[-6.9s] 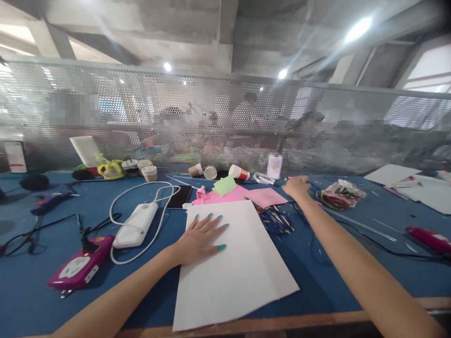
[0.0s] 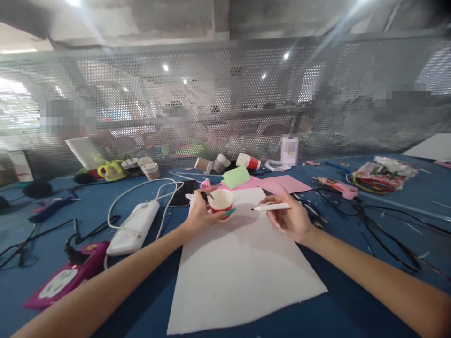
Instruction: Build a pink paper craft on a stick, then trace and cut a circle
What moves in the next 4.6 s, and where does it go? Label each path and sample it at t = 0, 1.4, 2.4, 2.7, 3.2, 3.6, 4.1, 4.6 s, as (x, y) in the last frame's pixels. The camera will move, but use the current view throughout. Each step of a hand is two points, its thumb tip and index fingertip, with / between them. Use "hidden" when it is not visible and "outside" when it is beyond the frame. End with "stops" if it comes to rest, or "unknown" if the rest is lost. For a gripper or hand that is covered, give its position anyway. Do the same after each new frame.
large white paper sheet: (240, 263) (271, 296) (262, 279) stops
white marker pen: (271, 207) (282, 245) (244, 203) (242, 210) (243, 205) (243, 212) stops
black marker cap: (204, 196) (194, 192) (198, 196) (198, 198) hidden hidden hidden hidden
red and white paper cup: (221, 204) (211, 203) (215, 207) stops
left hand: (227, 211)/(209, 194) (214, 206)/(199, 193) (217, 214)/(202, 197) (217, 217)/(203, 199) (218, 215)/(208, 204) (220, 217)/(217, 201) stops
right hand: (280, 188)/(264, 203) (269, 266)/(259, 244) (233, 199)/(244, 205) (240, 211)/(243, 210) (237, 204)/(243, 207) (234, 215)/(243, 217) (231, 224)/(240, 225) (232, 219)/(242, 221)

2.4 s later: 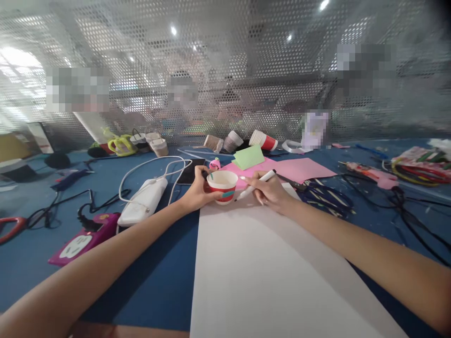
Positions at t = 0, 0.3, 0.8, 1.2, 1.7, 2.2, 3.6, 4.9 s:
white marker pen: (256, 185) (254, 192) (254, 187) (254, 195) (252, 200) (253, 196) (256, 178) (250, 173)
left hand: (225, 194)/(209, 175) (225, 197)/(210, 177) (225, 196)/(215, 183) (227, 198)/(225, 180) stops
right hand: (244, 180)/(255, 187) (251, 193)/(255, 192) (248, 185)/(255, 189) (244, 197)/(254, 200) (240, 207)/(250, 208) (241, 201)/(252, 204) (243, 182)/(252, 185) (240, 177)/(245, 179)

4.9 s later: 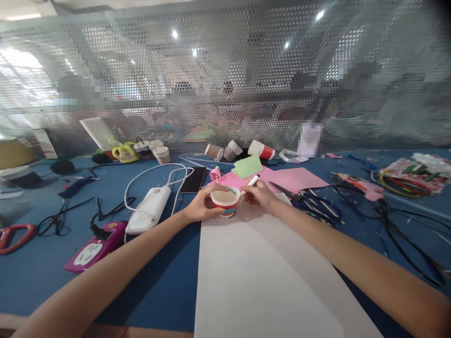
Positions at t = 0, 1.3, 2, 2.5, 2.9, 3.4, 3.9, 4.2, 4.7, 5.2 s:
white marker pen: (249, 185) (241, 178) (236, 176) (271, 206) (219, 250) (210, 244) (213, 243) (219, 245) (235, 243) (226, 249)
right hand: (240, 188)/(245, 190) (232, 185)/(237, 185) (229, 184)/(235, 183) (259, 204)/(263, 212) (215, 245)/(215, 245) (215, 236)/(211, 240) (219, 236)/(213, 240) (224, 237)/(219, 243) (236, 238)/(232, 245) (223, 240)/(225, 247)

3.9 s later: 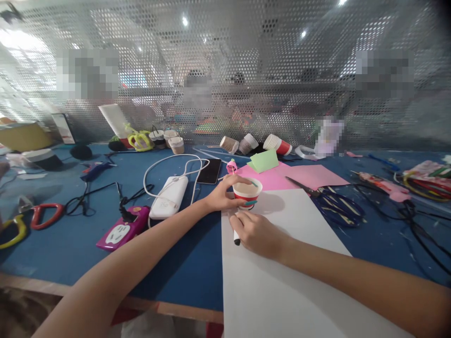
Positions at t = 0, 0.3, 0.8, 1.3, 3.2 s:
white marker pen: (236, 230) (243, 232) (260, 231) (252, 236) hidden
right hand: (243, 223)/(236, 227) (248, 225)/(242, 230) (261, 226)/(256, 233) (248, 227)/(251, 234) unknown

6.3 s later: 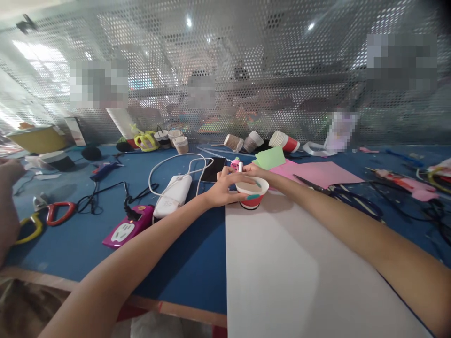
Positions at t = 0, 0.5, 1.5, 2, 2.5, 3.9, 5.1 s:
white marker pen: (240, 168) (249, 166) (262, 168) (269, 169) (275, 172) (284, 201) (301, 181)
right hand: (236, 177)/(241, 178) (241, 174)/(245, 175) (255, 173)/(260, 177) (260, 173)/(265, 177) (266, 175)/(271, 180) (276, 203)/(278, 207) (303, 177)/(301, 179)

